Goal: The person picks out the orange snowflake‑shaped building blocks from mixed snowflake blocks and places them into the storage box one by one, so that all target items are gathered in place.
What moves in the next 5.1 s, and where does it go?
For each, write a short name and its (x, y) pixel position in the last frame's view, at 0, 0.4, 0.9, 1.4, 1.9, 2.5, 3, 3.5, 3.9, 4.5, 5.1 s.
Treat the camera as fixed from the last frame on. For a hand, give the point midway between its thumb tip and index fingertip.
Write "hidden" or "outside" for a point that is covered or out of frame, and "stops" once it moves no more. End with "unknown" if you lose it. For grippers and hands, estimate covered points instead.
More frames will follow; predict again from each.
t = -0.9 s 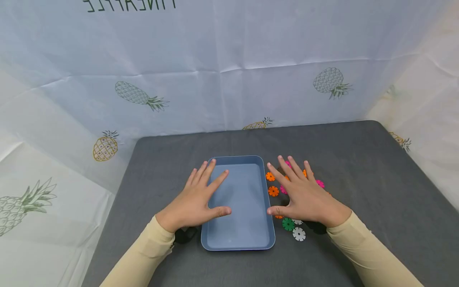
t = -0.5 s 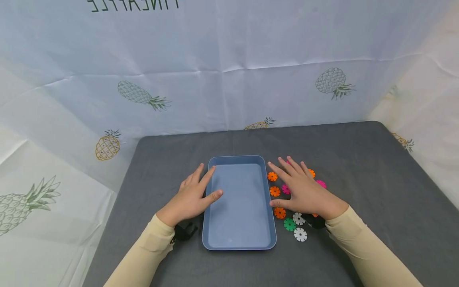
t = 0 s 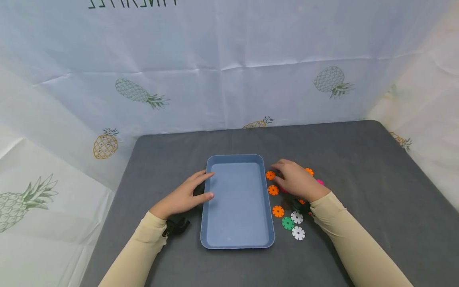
orange snowflake block: (270, 175) (270, 175) (272, 176) (274, 161) (255, 160) (235, 162) (220, 163) (217, 163) (214, 166) stops
left hand: (213, 186) (206, 191) stops
right hand: (273, 174) (270, 174) (272, 176) (275, 162) (259, 160) (237, 162) (223, 162) (219, 162) (217, 165) stops

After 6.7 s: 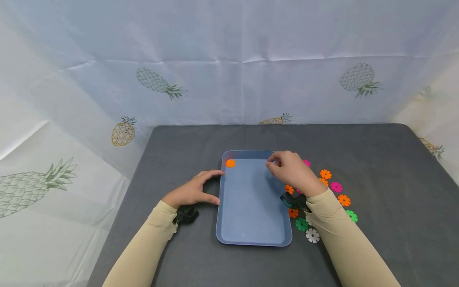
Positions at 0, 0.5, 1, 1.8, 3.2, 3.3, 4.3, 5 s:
orange snowflake block: (289, 189) (289, 189) (289, 189) (290, 189) (294, 182) (294, 180) (279, 170) (264, 165)
right hand: (267, 166) (283, 173) (288, 183) (291, 192) (299, 183) (300, 182) (283, 170) (267, 165)

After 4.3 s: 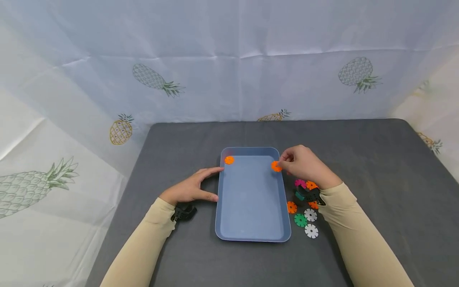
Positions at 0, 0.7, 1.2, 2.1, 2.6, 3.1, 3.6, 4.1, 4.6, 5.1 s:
orange snowflake block: (277, 166) (262, 162) (248, 162) (238, 166) (235, 168) (233, 169) (231, 169) stops
right hand: (281, 166) (265, 161) (252, 161) (241, 166) (241, 168) (239, 166) (237, 167) (234, 169) stops

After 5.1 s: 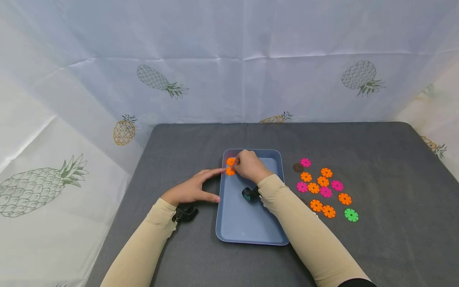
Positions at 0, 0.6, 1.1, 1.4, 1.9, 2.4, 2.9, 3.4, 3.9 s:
right hand: (234, 170) (238, 169) (238, 172) (240, 173) (248, 175) (259, 175) (271, 180) (280, 183) (288, 188)

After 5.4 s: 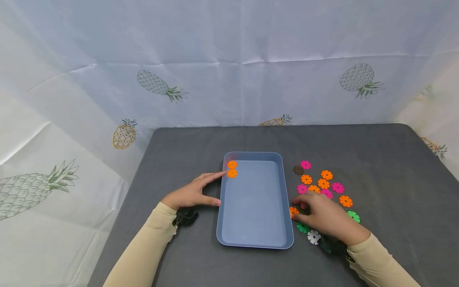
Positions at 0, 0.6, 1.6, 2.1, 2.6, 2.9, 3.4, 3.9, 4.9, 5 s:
orange snowflake block: (294, 212) (295, 213) (295, 213) (295, 206) (295, 200) (294, 194) (286, 190) (277, 187) (256, 181) (253, 180)
right hand: (293, 216) (296, 218) (298, 216) (298, 208) (298, 200) (297, 194) (290, 189) (281, 185) (259, 179) (256, 179)

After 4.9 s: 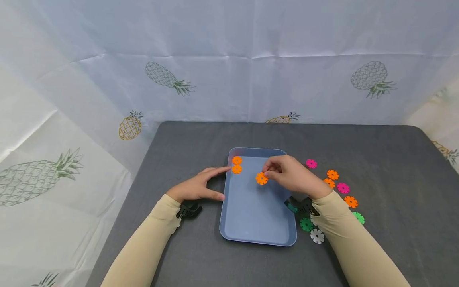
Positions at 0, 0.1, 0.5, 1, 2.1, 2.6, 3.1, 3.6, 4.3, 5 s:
orange snowflake block: (262, 179) (259, 177) (253, 176) (249, 175) (236, 176) stops
right hand: (265, 176) (262, 176) (257, 173) (251, 173) (238, 174) (238, 175) stops

